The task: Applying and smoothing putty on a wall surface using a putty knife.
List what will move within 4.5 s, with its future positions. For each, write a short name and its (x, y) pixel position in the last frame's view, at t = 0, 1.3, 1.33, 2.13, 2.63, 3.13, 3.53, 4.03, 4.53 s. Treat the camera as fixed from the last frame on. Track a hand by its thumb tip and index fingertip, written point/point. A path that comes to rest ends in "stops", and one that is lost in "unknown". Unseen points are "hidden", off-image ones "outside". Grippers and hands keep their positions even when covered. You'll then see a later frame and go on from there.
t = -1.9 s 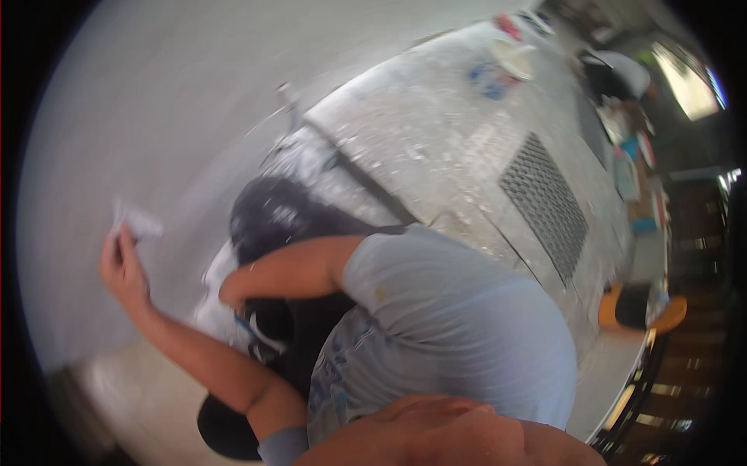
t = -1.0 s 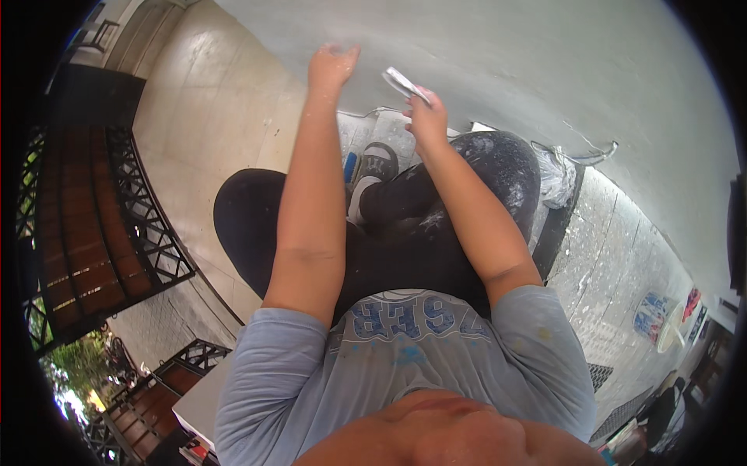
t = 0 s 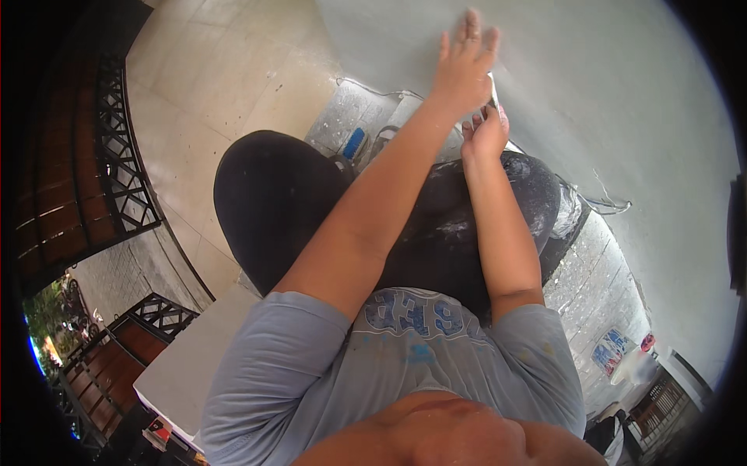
folded white-grey sandpaper: (494, 91) (481, 84) (485, 84) (521, 137) (574, 266) hidden hidden hidden hidden
left hand: (468, 50)/(469, 16) (481, 70)/(490, 77) (485, 70)/(494, 76) (544, 106)/(516, 115) (600, 248)/(571, 246) unknown
right hand: (490, 109)/(495, 103) (491, 92)/(484, 86) (497, 92)/(489, 85) (534, 202)/(552, 179) (564, 291)/(579, 292) unknown

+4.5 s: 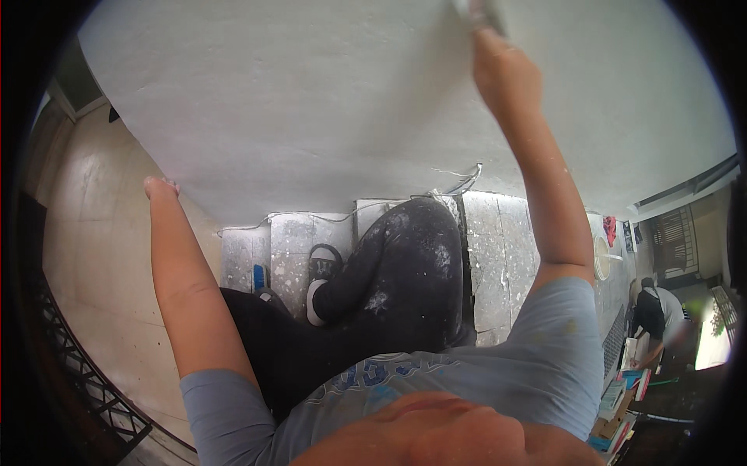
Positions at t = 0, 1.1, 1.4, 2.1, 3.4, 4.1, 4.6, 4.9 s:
folded white-grey sandpaper: (481, 14) (497, 11) (503, 9) (441, 65) (422, 128) (428, 136) (432, 141) (434, 144)
left hand: (178, 189)/(172, 184) (179, 190)/(171, 189) (178, 188)/(169, 187) (182, 185)/(171, 183) (153, 193)/(149, 201) (159, 211)/(153, 214) (161, 227)/(155, 229) (166, 216)/(160, 218)
right hand: (480, 52)/(468, 41) (520, 42)/(510, 26) (516, 39)/(507, 26) (479, 64)/(472, 59) (437, 156)/(433, 144) (569, 126)/(565, 126) (540, 115)/(535, 113) (464, 168)/(461, 169)

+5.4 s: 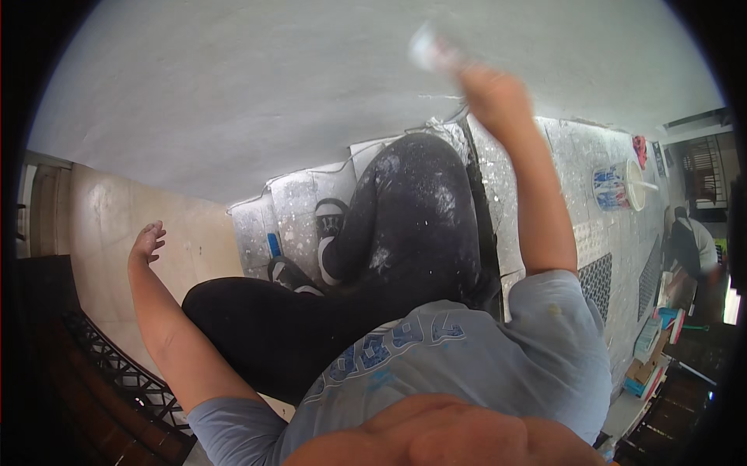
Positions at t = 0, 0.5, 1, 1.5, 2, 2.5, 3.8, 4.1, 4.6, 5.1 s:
folded white-grey sandpaper: (435, 51) (496, 88) (475, 54) (488, 60) (477, 59) (466, 58) (505, 71) (488, 67) (506, 73) (488, 64)
right hand: (470, 78)/(456, 73) (488, 108)/(485, 85) (457, 66)/(467, 50) (483, 58)/(486, 50) (489, 48)/(481, 51) (477, 50)/(467, 55) (482, 65)/(477, 62) (477, 66)/(472, 61) (470, 73)/(469, 71) (476, 75)/(473, 67)

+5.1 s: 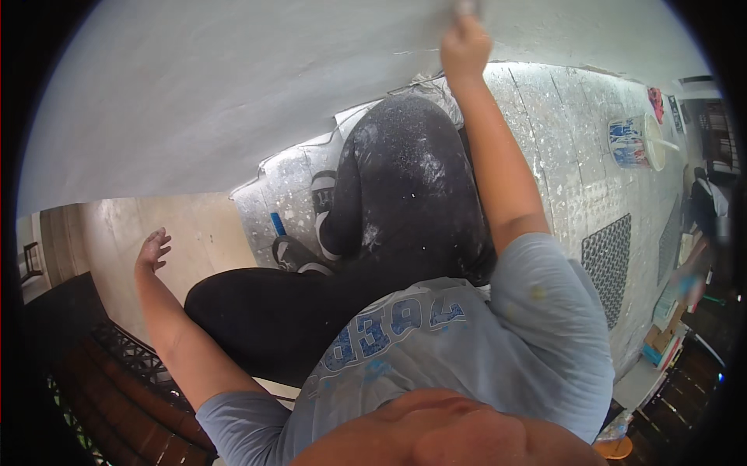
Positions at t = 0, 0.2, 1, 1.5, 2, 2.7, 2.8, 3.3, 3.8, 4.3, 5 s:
folded white-grey sandpaper: (468, 8) (448, 6) outside outside outside outside outside outside (480, 7) (444, 10) (493, 99)
right hand: (455, 22)/(450, 14) (444, 22)/(436, 9) (450, 11)/outside (440, 15)/outside (447, 11)/outside (449, 11)/outside (442, 12)/outside (444, 17)/(439, 0) (460, 15)/outside (444, 22)/(439, 5) (486, 109)/(481, 106)

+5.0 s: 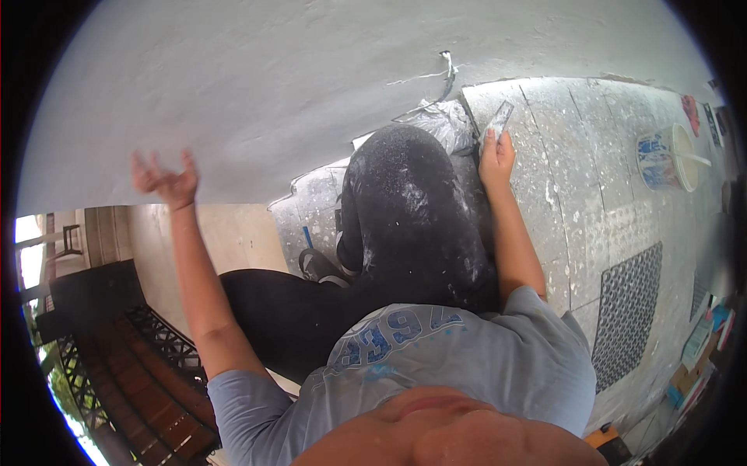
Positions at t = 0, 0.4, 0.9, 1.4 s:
folded white-grey sandpaper: (498, 121) (494, 122) (488, 124) (483, 125)
left hand: (188, 147)/(153, 149) (356, 33)/outside (364, 22)/outside (315, 142)/(331, 138)
right hand: (491, 132)/(486, 129) (486, 133)/(480, 130) (482, 138)/(477, 134) (476, 140)/(469, 140)

